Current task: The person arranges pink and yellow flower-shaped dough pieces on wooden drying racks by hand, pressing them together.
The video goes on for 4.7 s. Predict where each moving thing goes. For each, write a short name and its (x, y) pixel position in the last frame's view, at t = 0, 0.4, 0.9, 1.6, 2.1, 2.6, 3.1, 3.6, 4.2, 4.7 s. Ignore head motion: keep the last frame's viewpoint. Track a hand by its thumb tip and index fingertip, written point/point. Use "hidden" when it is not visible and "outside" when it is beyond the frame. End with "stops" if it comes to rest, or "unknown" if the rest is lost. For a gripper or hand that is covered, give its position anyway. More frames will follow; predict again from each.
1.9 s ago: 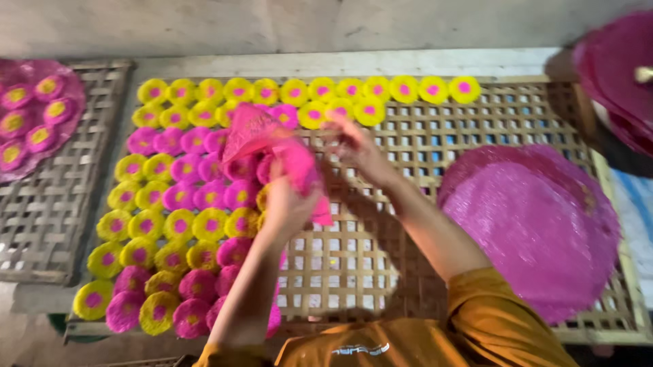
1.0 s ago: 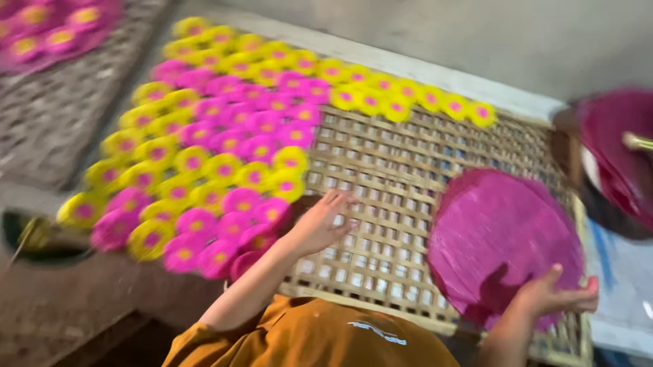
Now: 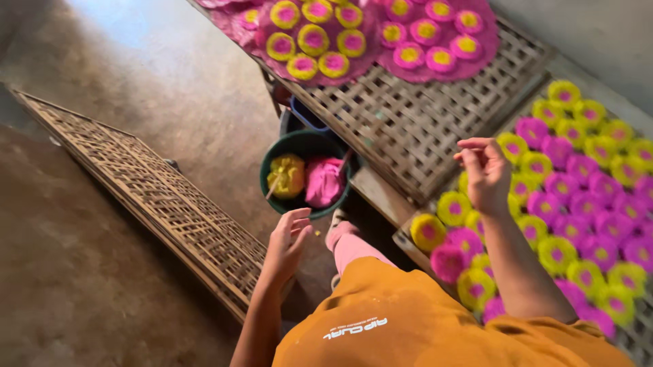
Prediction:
round pink plastic sheet: (316, 33) (316, 33) (308, 36) (409, 40) (406, 46) (425, 100) (455, 289) (603, 359) (619, 340) (619, 340)
round pink plastic sheet: (437, 36) (437, 36) (437, 36) (437, 36) (397, 75) hidden hidden hidden hidden hidden
yellow dough flower with pink center: hidden (342, 22) outside (434, 7) (432, 7) (461, 52) (537, 281) outside outside outside
yellow dough flower with pink center: hidden (313, 21) outside (405, 2) (403, 1) (432, 40) (501, 242) outside outside outside
yellow dough flower with pink center: (349, 14) (349, 14) (334, 5) (438, 20) (440, 24) (465, 70) (537, 304) outside outside outside
yellow dough flower with pink center: (285, 14) (285, 14) (280, 8) (381, 6) (381, 13) (412, 37) (473, 234) (630, 319) (652, 302) (652, 302)
yellow dough flower with pink center: (317, 9) (317, 9) (308, 5) (410, 12) (410, 18) (429, 64) (484, 270) (643, 349) outside outside
yellow dough flower with pink center: (281, 46) (281, 46) (277, 41) (371, 40) (370, 47) (389, 67) (426, 239) (567, 321) (599, 319) (599, 319)
yellow dough flower with pink center: (312, 40) (312, 40) (305, 34) (401, 39) (401, 44) (408, 88) (447, 288) outside (643, 355) (643, 355)
yellow dough flower with pink center: (351, 43) (351, 43) (337, 33) (435, 46) (435, 50) (454, 98) (508, 335) outside outside outside
yellow dough flower with pink center: (334, 64) (334, 64) (323, 55) (414, 65) (416, 70) (416, 124) (442, 340) outside outside outside
yellow dough flower with pink center: (302, 66) (302, 66) (296, 58) (385, 62) (385, 68) (382, 106) (403, 291) outside (604, 366) (604, 366)
left hand: (311, 227)/(309, 211) (301, 145)/(301, 136) (269, 52)/(257, 46) (354, 52)/(351, 38) (364, 39)/(362, 37) (394, 38)/(396, 39) (437, 203)/(448, 203) (576, 289)/(583, 283) outside outside
right hand: (466, 149)/(461, 144) (394, 68)/(395, 63) (358, 29)/(361, 30) (468, 59)/(482, 60) (455, 49)/(465, 52) (498, 93)/(505, 92) outside/(583, 358) outside outside outside

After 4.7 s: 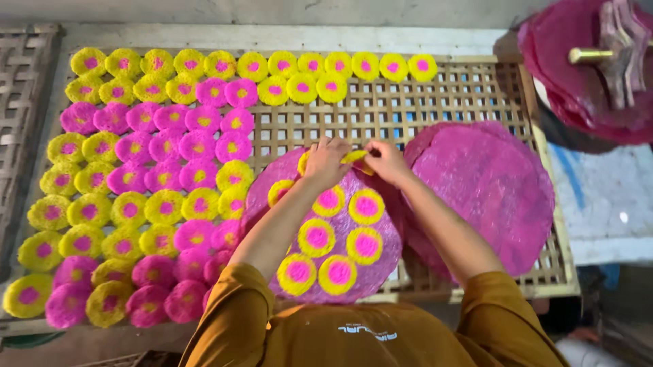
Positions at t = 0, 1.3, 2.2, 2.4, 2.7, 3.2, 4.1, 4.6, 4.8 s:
yellow dough flower with pink center: (355, 157) (366, 82) stops
yellow dough flower with pink center: (305, 163) (322, 159) (387, 84) (393, 83) stops
yellow dough flower with pink center: (366, 207) (366, 207) (366, 207) (376, 205) (390, 131) (419, 83) stops
yellow dough flower with pink center: (281, 194) (281, 194) (281, 194) (281, 194) (281, 194) (300, 186) (310, 164) (281, 107) (280, 104)
left hand: (348, 168)/(351, 151) (316, 159)/(311, 151) (366, 201)/(360, 191) (376, 204)/(369, 196) (408, 137)/(393, 128) (310, 182)/(292, 160) (288, 158)/(283, 153) (284, 219)/(290, 203) (281, 221)/(288, 207)
right hand: (363, 157)/(364, 153) (348, 140)/(345, 133) (394, 82)/(400, 69) (403, 79)/(414, 59) (407, 132)/(398, 131) (427, 81)/(429, 73) (309, 165)/(310, 155) (287, 105)/(288, 92) (287, 101)/(287, 81)

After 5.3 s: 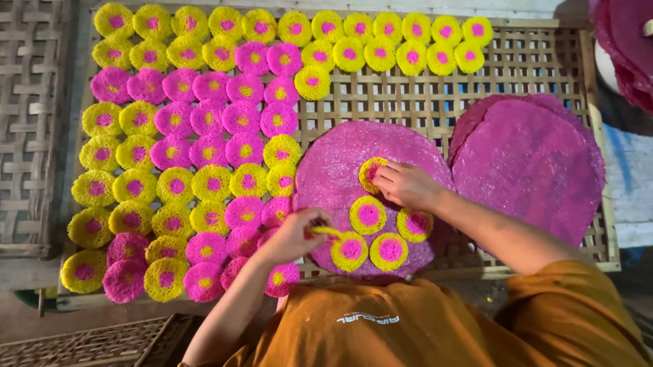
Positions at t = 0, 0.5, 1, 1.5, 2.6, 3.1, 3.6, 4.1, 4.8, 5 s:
yellow dough flower with pink center: (374, 174) (368, 97) (341, 93) (346, 90) stops
yellow dough flower with pink center: (324, 232) (319, 196) (317, 171) (377, 105) (378, 90) stops
yellow dough flower with pink center: (367, 215) (367, 215) (367, 215) (367, 215) (414, 157) (403, 91) (412, 90) stops
yellow dough flower with pink center: (414, 223) (414, 223) (414, 223) (414, 223) (414, 223) (414, 223) (414, 223) (428, 238) (438, 89) (437, 89)
yellow dough flower with pink center: (389, 252) (389, 252) (389, 252) (389, 252) (389, 252) (389, 252) (389, 252) (389, 252) (389, 252) (406, 259)
left hand: (326, 238)/(329, 227) (322, 195)/(318, 184) (322, 170)/(316, 158) (373, 185)/(364, 150) (396, 168)/(397, 157) (376, 107)/(372, 94) (409, 191)/(416, 171) (433, 241)/(433, 214) (426, 204)/(428, 185) (398, 248)/(403, 227)
right hand: (384, 190)/(378, 185) (374, 88)/(373, 80) (345, 94)/(353, 75) (382, 97)/(379, 87) (421, 154)/(416, 140) (412, 88)/(414, 74) (434, 116)/(440, 97) (448, 203)/(443, 196) (439, 89)/(445, 76) (436, 94)/(449, 73)

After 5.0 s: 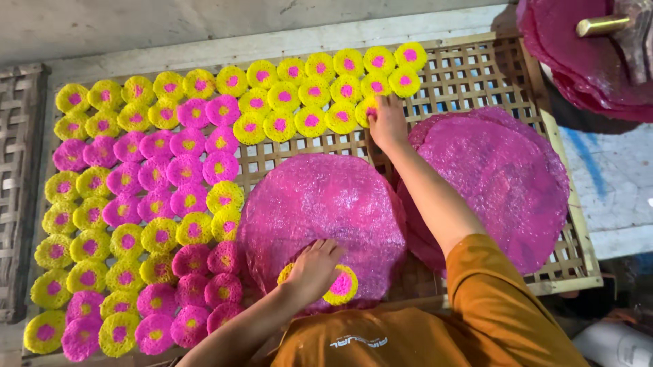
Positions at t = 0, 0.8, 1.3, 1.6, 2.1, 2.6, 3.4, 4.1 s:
round pink plastic sheet: (492, 189) (492, 189) (492, 189) (492, 189) (479, 197) (475, 196) (504, 178) (620, 18)
stack of pink plastic sheets: (490, 189) (490, 189) (490, 189) (490, 189) (475, 198) (473, 199) (501, 184) (620, 25)
yellow dough flower with pink center: (341, 284) (410, 225) (397, 108) (390, 106) (421, 119) stops
yellow dough flower with pink center: (287, 275) (287, 275) (287, 275) (287, 275) (312, 276) (310, 289) stops
left hand: (338, 273)/(342, 251) (367, 241)/(367, 228) (335, 241)/(334, 227) (335, 240)/(332, 228) (307, 257)/(305, 246) (298, 297)/(293, 282) (376, 264)/(368, 252) (367, 293)/(355, 284)
right hand: (370, 116)/(377, 95) (422, 224)/(421, 208) (401, 106)/(406, 85) (392, 104)/(398, 77) (528, 192)/(578, 190) (513, 211)/(569, 208) (547, 153)/(540, 127) outside

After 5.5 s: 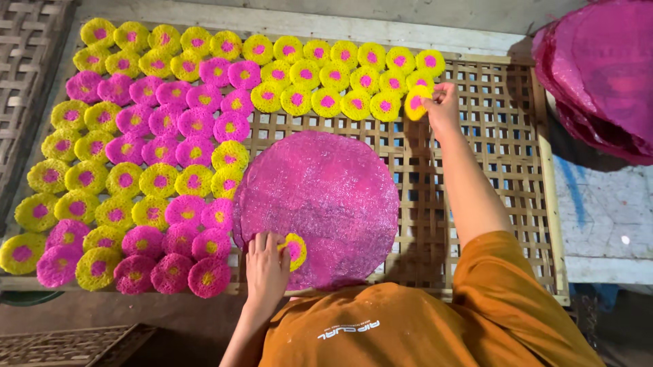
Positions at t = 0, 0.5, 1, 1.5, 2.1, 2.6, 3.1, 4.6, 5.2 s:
round pink plastic sheet: (316, 209) (316, 209) (316, 209) (317, 206) (284, 209) (466, 95) (627, 61) hidden hidden
round pink plastic sheet: hidden hidden hidden hidden (318, 235) (318, 235) (304, 211) (73, 181) (73, 181)
yellow dough flower with pink center: (293, 251) (293, 251) (327, 202) (256, 116) stops
pink dough flower with yellow center: hidden hidden hidden hidden hidden (303, 162) (293, 152) (187, 163) (215, 172)
pink dough flower with yellow center: hidden hidden hidden hidden hidden (276, 189) (264, 177) (144, 144) (144, 144)
pink dough flower with yellow center: hidden hidden hidden hidden hidden (329, 187) (316, 178) (162, 197) (162, 197)
pink dough flower with yellow center: hidden hidden hidden hidden hidden (363, 202) (345, 192) (160, 238) (160, 238)
pink dough flower with yellow center: hidden hidden hidden hidden hidden (310, 220) (294, 209) hidden (81, 179)
left hand: (286, 251)/(280, 239) (292, 253)/(286, 241) (283, 235)/(270, 222) (256, 242)/(231, 223) (212, 204)/(216, 183) (274, 218)/(269, 195) (269, 269)/(245, 258) (157, 163)/(154, 144) (217, 179)/(206, 159)
right hand: (420, 100)/(433, 87) (404, 110)/(421, 96) (330, 197)/(323, 187) (257, 118)/(258, 104) (317, 189)/(323, 154) (557, 85)/(587, 68) (651, 69)/outside (216, 248)/(216, 243) (235, 166)/(231, 167)

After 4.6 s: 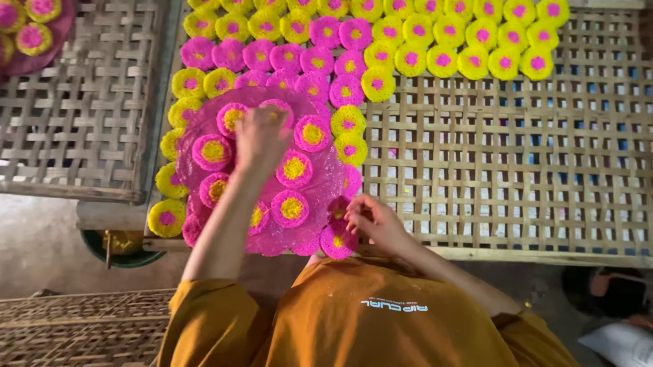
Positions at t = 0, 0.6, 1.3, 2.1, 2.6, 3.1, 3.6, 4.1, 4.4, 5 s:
pink dough flower with yellow center: (312, 134) (351, 142) (382, 106) (388, 95) stops
pink dough flower with yellow center: (276, 114) (276, 114) (287, 109) (387, 135) (387, 124) stops
pink dough flower with yellow center: (294, 168) (294, 168) (294, 168) (305, 166) (370, 180) (375, 168) (387, 163) stops
pink dough flower with yellow center: (290, 208) (290, 208) (290, 208) (290, 208) (293, 205) (296, 202) (368, 204) (379, 196) (381, 191) (381, 191)
pink dough flower with yellow center: hidden (257, 149) (257, 149) (257, 149) (257, 149) (257, 149) (265, 143) (283, 152) (391, 203) (382, 218)
left hand: (286, 133)/(283, 115) (349, 149)/(339, 129) (286, 120)/(283, 107) (296, 164)/(293, 155) (312, 186)/(307, 162) (298, 207)/(293, 199) (268, 150)/(253, 126) (290, 165)/(281, 153) (330, 207)/(324, 179) (258, 204)/(257, 190)
right hand: (351, 218)/(350, 213) (357, 136)/(348, 138) (375, 117)/(379, 100) (385, 142)/(395, 129) (374, 181)/(374, 168) (375, 172)/(380, 156) (373, 206)/(373, 195) (379, 196)/(386, 179) (394, 207)/(388, 195) (380, 223)/(384, 202)

